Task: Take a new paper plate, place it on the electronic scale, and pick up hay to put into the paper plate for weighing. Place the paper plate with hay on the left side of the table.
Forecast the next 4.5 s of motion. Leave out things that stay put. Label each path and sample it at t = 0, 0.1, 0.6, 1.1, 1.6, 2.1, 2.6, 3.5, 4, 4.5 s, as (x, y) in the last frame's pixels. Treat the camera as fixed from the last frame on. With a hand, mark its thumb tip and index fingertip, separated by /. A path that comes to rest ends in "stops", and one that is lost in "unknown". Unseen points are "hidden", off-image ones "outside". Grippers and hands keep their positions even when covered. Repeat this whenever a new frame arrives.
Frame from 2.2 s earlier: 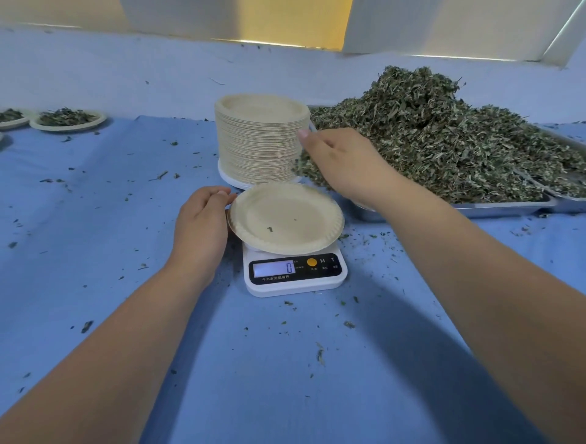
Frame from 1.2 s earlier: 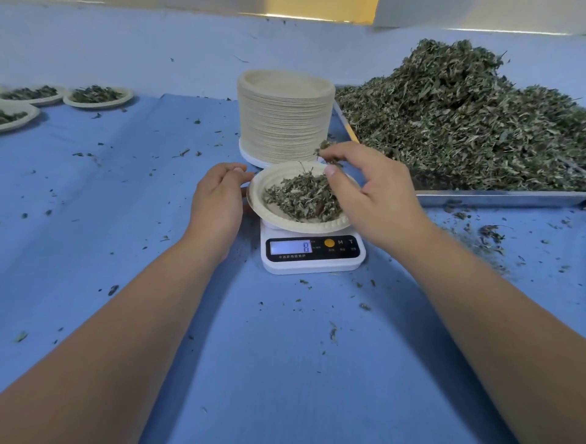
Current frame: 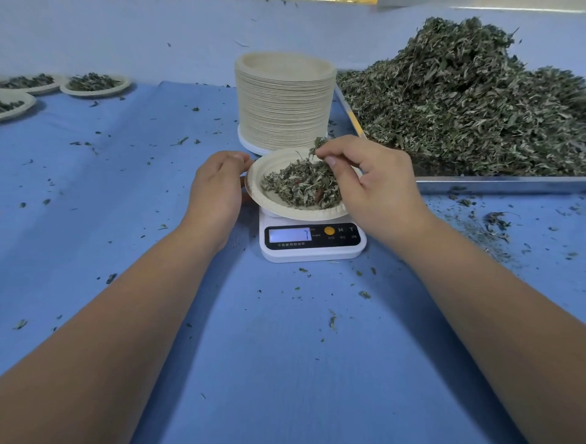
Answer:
beige paper plate: (300, 184) (300, 184) (300, 184) (300, 184) (300, 184) (306, 183) (264, 176) (69, 128) (49, 111) (47, 109)
handful of dried green hay: (301, 184) (301, 184) (301, 184) (301, 184) (301, 184) (306, 183) (262, 176) (66, 127) (46, 111) (43, 109)
left hand: (233, 159)/(249, 157) (232, 159)/(246, 155) (235, 160)/(248, 157) (239, 162)/(253, 158) (241, 160)/(255, 157) (243, 160)/(259, 157) (211, 158)/(220, 152) outside/(28, 151) (11, 145)/(40, 141) (16, 142)/(36, 139)
right hand: (336, 157)/(321, 152) (335, 157)/(320, 152) (369, 140)/(355, 132) (418, 137)/(398, 150) (399, 141)/(376, 143) (377, 170)/(369, 180) (311, 158)/(336, 161) (120, 128)/(113, 123) (100, 122)/(91, 108) (102, 119)/(87, 107)

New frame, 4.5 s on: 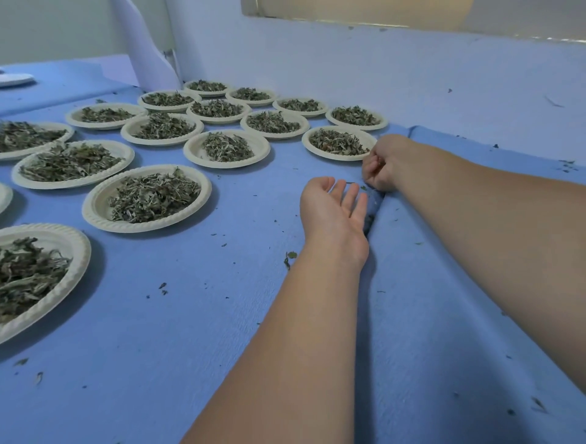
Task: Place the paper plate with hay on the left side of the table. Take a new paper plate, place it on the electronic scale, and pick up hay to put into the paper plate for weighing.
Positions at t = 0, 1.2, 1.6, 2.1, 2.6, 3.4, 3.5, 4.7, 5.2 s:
beige paper plate: (340, 143) (356, 146) stops
handful of dried green hay: (337, 142) (357, 145) stops
left hand: (330, 181)/(342, 179) outside outside outside outside outside outside outside outside

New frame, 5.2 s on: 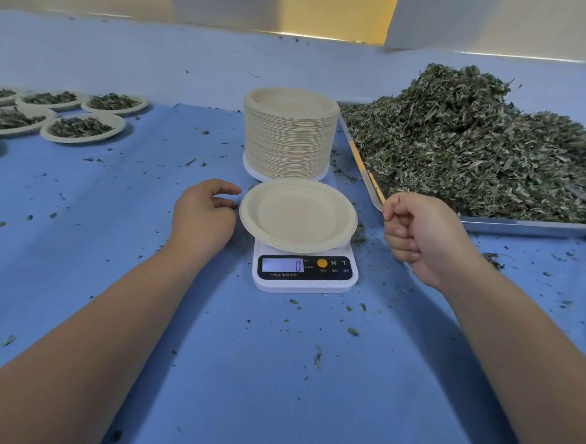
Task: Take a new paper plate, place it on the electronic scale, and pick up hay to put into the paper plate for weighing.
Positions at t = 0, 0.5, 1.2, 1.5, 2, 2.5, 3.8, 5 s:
handful of dried green hay: hidden hidden (388, 180) (400, 188) (393, 181) (395, 192) (297, 214) (294, 216)
left hand: (220, 214)/(240, 191) (229, 214)/(247, 202) (222, 218)/(245, 202) (225, 219)/(245, 202) (223, 217)/(245, 203) (220, 219)/(244, 204) stops
right hand: (396, 219)/(390, 218) (389, 167)/(385, 170) (363, 166)/(377, 164) (375, 159)/(384, 168) (363, 182)/(378, 211) (388, 167)/(400, 191) (294, 120)/(286, 148) (360, 242)/(356, 243)

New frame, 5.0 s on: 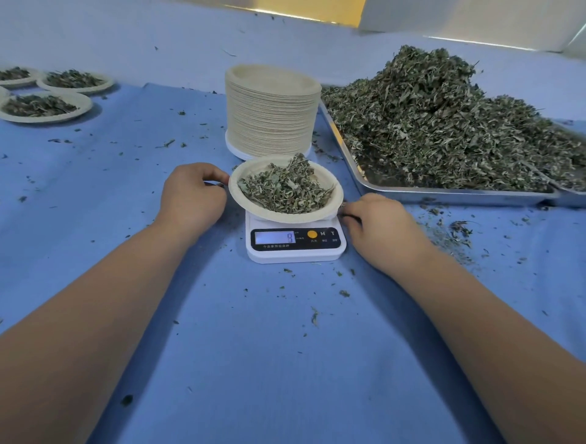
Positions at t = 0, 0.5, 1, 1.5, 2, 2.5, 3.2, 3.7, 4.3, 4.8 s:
small tuft of dried hay: hidden hidden hidden hidden (289, 167) (279, 156) (291, 146) (292, 152) (295, 162) (297, 168)
right hand: (346, 214)/(341, 217) (360, 212)/(359, 218) (325, 152)/(323, 155) (273, 164)/(277, 169) (272, 139)/(282, 146) (273, 145)/(276, 145) (297, 137)/(294, 128) (298, 149)/(287, 133) (298, 150)/(293, 145) (294, 147)/(299, 151)

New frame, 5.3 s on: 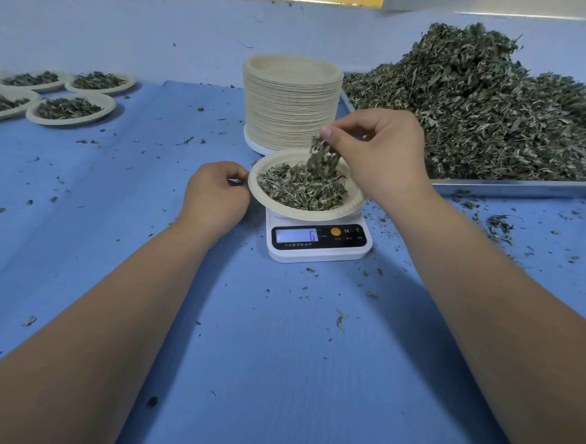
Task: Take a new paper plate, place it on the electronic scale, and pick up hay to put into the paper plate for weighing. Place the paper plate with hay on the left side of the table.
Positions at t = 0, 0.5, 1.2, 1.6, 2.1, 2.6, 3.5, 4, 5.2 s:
beige paper plate: (306, 185) (306, 185) (306, 185) (306, 185) (306, 185) (307, 184) (93, 195) outside outside
handful of dried green hay: (302, 187) (302, 187) (302, 187) (302, 187) (302, 187) (302, 184) (82, 196) outside outside
small tuft of dried hay: (322, 157) (319, 153) (340, 128) hidden hidden hidden hidden hidden hidden
left hand: (236, 192)/(256, 187) (237, 192)/(256, 187) (236, 192)/(256, 187) (238, 192)/(256, 188) (240, 192)/(257, 188) (247, 155)/(260, 160) (43, 168)/(63, 155) outside outside/(9, 188)
right hand: (324, 127)/(326, 129) (322, 130)/(325, 129) (355, 121)/(355, 112) (433, 135)/(425, 124) (417, 162)/(393, 137) (368, 169)/(364, 177) (140, 233)/(164, 214) (51, 196)/(76, 181) (15, 168)/(45, 151)

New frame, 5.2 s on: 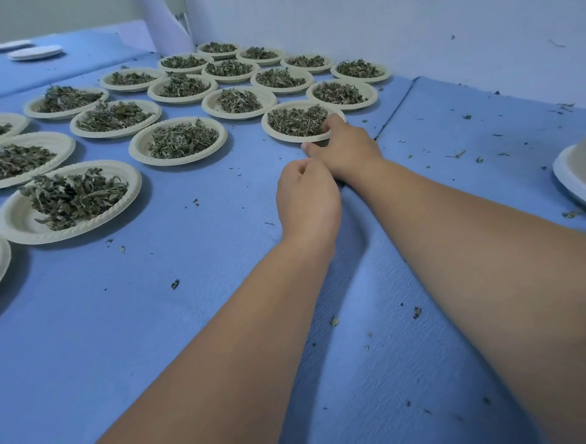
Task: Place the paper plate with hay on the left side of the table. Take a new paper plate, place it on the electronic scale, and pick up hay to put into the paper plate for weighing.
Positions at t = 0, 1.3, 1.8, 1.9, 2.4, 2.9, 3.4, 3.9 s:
handful of dried green hay: (299, 121) outside outside outside outside hidden hidden hidden
left hand: (314, 170)/(326, 171) outside outside outside outside outside outside outside
right hand: (305, 144)/(325, 133) outside outside outside outside outside outside outside

